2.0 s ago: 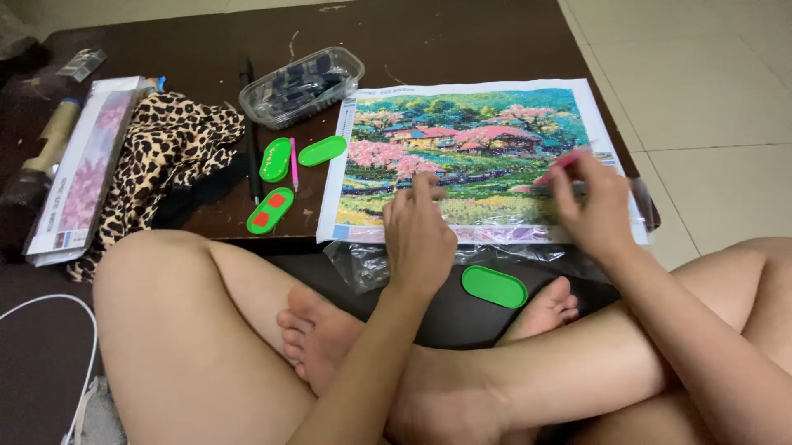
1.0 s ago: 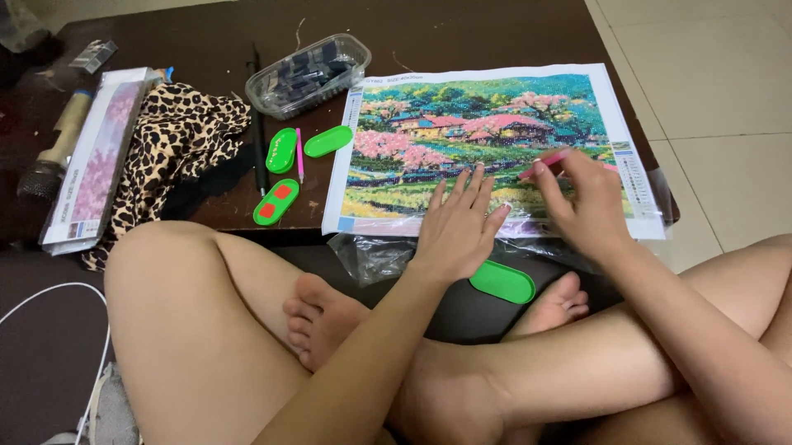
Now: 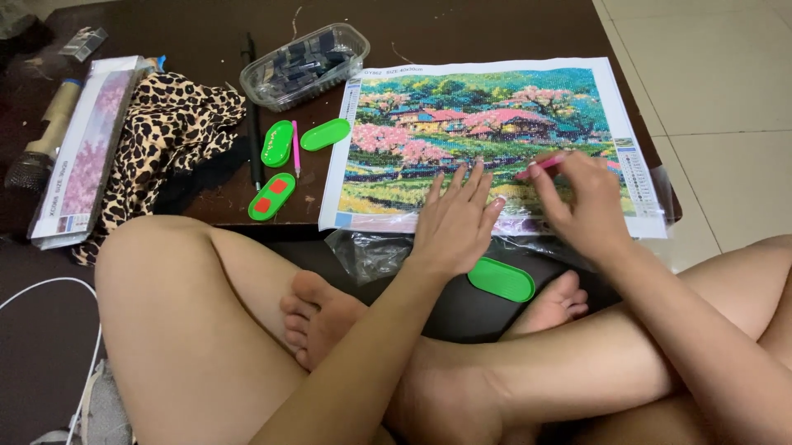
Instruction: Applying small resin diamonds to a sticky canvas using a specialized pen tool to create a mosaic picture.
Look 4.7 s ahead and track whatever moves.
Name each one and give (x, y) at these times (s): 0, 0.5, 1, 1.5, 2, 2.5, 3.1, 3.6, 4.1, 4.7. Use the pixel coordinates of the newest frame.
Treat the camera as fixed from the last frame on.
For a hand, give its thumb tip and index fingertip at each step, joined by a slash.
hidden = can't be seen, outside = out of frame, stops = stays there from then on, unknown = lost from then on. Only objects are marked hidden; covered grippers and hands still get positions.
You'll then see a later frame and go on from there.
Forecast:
pink diamond painting pen: (544, 164) (574, 156) (629, 143) (648, 138) (648, 136) (654, 139) (652, 141) (666, 135) (576, 176) (586, 174)
left hand: (501, 199)/(489, 176) (495, 201)/(477, 170) (493, 199)/(477, 173) (492, 199)/(476, 176) (490, 197)/(474, 176) (490, 198)/(475, 175) (491, 199)/(474, 176) (492, 199)/(474, 175) (513, 215)/(499, 181) (503, 206)/(488, 170)
right hand: (532, 173)/(535, 174) (569, 160)/(570, 165) (622, 146)/(627, 152) (641, 138)/(645, 151) (625, 146)/(636, 155) (632, 146)/(643, 158) (632, 152)/(644, 163) (646, 146)/(652, 157) (567, 171)/(567, 164) (576, 167)/(577, 170)

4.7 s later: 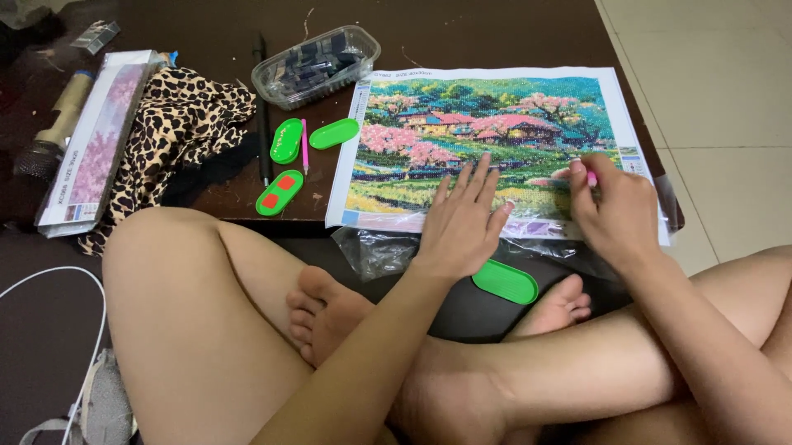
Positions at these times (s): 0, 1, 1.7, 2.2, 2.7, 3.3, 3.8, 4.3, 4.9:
pink diamond painting pen: (589, 177) (666, 207) (693, 221) (707, 219) (725, 204) (714, 213) (732, 200) (723, 204) (538, 203)
clear plastic cover film: (512, 244) (512, 244) (486, 249) (484, 252) (494, 233) (501, 239) (503, 227) (500, 225) (494, 222)
left hand: (507, 206)/(492, 171) (455, 182)/(450, 191) (364, 231)/(316, 266) (341, 241)/(336, 254) (325, 199)/(336, 208) (350, 225)/(346, 228) (339, 217)/(337, 230) (485, 271)/(483, 220) (471, 264)/(450, 212)
right hand: (580, 169)/(580, 173) (631, 179)/(624, 192) (633, 232)/(684, 206) (650, 238)/(696, 202) (674, 215)/(710, 193) (675, 223)/(702, 203) (685, 204)/(719, 186) (679, 206)/(712, 193) (525, 222)/(525, 199)

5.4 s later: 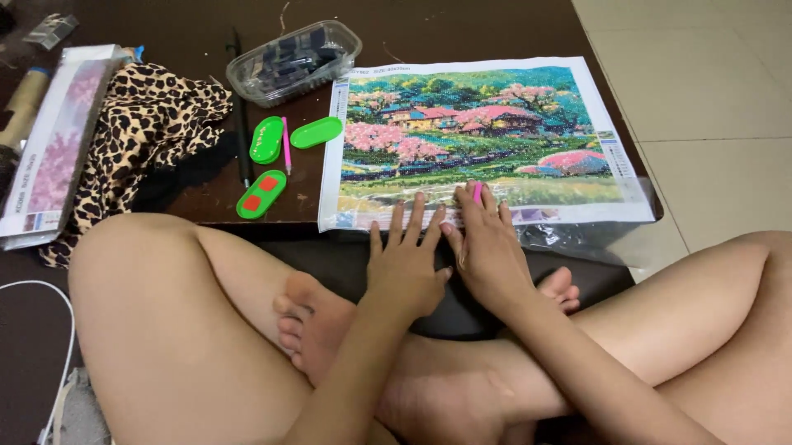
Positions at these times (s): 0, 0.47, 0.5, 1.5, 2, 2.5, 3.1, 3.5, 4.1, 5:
pink diamond painting pen: (476, 200) (471, 208) (471, 208) (470, 210) (468, 208) (470, 209) (571, 185) (601, 187) (612, 193) (607, 206)
left hand: (447, 270)/(439, 209) (414, 255)/(378, 200) (411, 248)/(375, 201) (417, 212)/(385, 196) (400, 201)/(353, 193) (388, 202)/(352, 195) (386, 201)/(345, 195) stops
right hand: (442, 226)/(458, 191) (442, 229)/(455, 196) (441, 229)/(454, 196) (441, 231)/(453, 198) (441, 231)/(452, 198) (442, 230)/(453, 197) (518, 195)/(549, 173) (543, 200)/(583, 186) (543, 207)/(595, 194) (543, 213)/(599, 207)

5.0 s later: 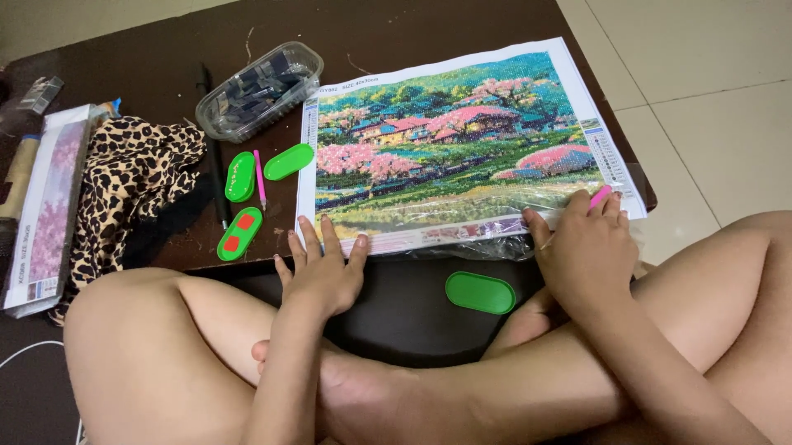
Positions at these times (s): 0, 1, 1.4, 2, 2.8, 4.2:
pink diamond painting pen: (596, 199) (625, 194) (609, 200) (604, 201) (607, 198) (520, 110)
clear plastic cover film: (473, 220) (467, 239) stops
clear plastic container of bead packets: (260, 91) (260, 91) (279, 115) (282, 114) (470, 185) (458, 162)
left hand: (360, 229)/(322, 222) (273, 174)/(257, 194) (237, 155)/(240, 166) (255, 148)/(250, 156) (387, 209)/(391, 215) (416, 146)/(407, 132)
right hand: (529, 215)/(590, 199) (573, 217)/(609, 191) (567, 218)/(600, 191) (561, 218)/(591, 190) (575, 195)/(596, 176) (480, 146)/(482, 112)

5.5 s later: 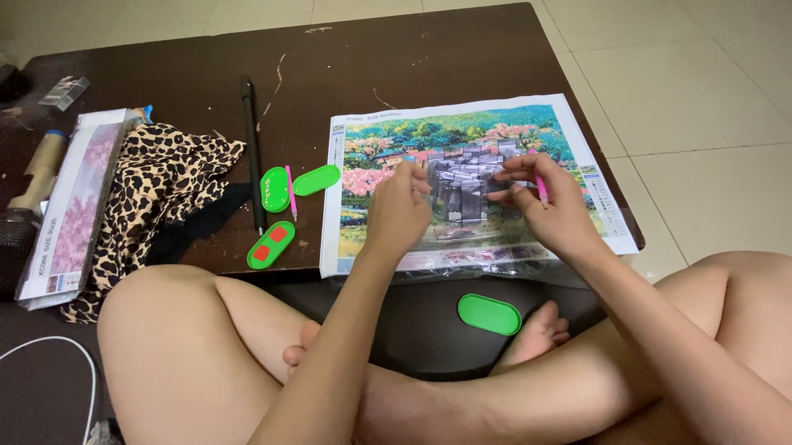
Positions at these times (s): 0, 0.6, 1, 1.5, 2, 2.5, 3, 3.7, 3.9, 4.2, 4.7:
pink diamond painting pen: (541, 185) (542, 201) (530, 192) (535, 203) (532, 198) (529, 193) (520, 210) (532, 202) (524, 201) (524, 211) (540, 211)
left hand: (414, 195)/(423, 181) (405, 198)/(435, 176) (413, 214)/(428, 192) (408, 222)/(426, 194) (405, 231)/(428, 194) (407, 231)/(428, 192) (411, 232)/(424, 192) (411, 239)/(432, 205) (410, 222)/(425, 181) (420, 219)/(439, 168) (414, 225)/(448, 183)
right hand: (518, 186)/(505, 164) (512, 199)/(503, 182) (502, 192)/(502, 175) (504, 203)/(503, 182) (502, 200)/(503, 182) (498, 195)/(498, 176) (491, 213)/(491, 191) (506, 202)/(502, 182) (496, 206)/(496, 180) (491, 211)/(492, 188) (512, 204)/(506, 187)

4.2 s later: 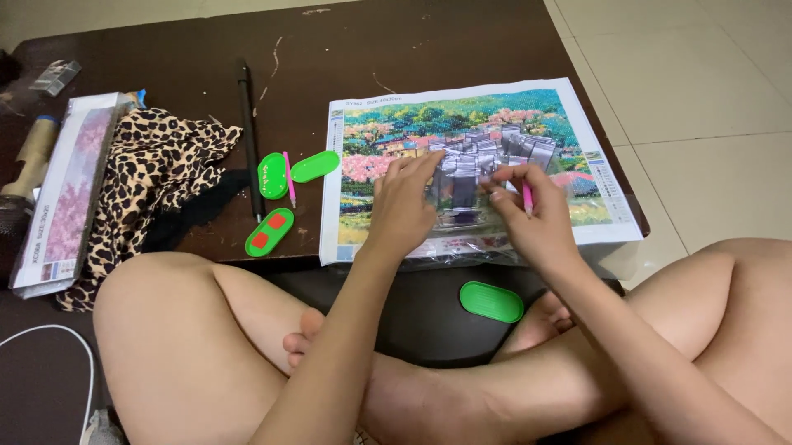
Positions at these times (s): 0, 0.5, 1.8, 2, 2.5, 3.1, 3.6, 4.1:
pink diamond painting pen: (527, 197) (543, 197) (537, 211) (539, 216) (582, 196) (564, 147) (575, 153) (552, 151)
left hand: (421, 207)/(441, 154) (416, 212)/(451, 170) (408, 219)/(435, 168) (413, 215)/(438, 164) (417, 211)/(452, 189) (447, 182)/(436, 157) (477, 173)/(457, 185) (408, 178)/(418, 141)
right hand: (494, 197)/(495, 174) (515, 190)/(510, 173) (508, 208)/(502, 186) (513, 214)/(505, 193) (556, 185)/(543, 170) (555, 167)/(534, 142) (557, 178)/(538, 146) (540, 178)/(519, 149)

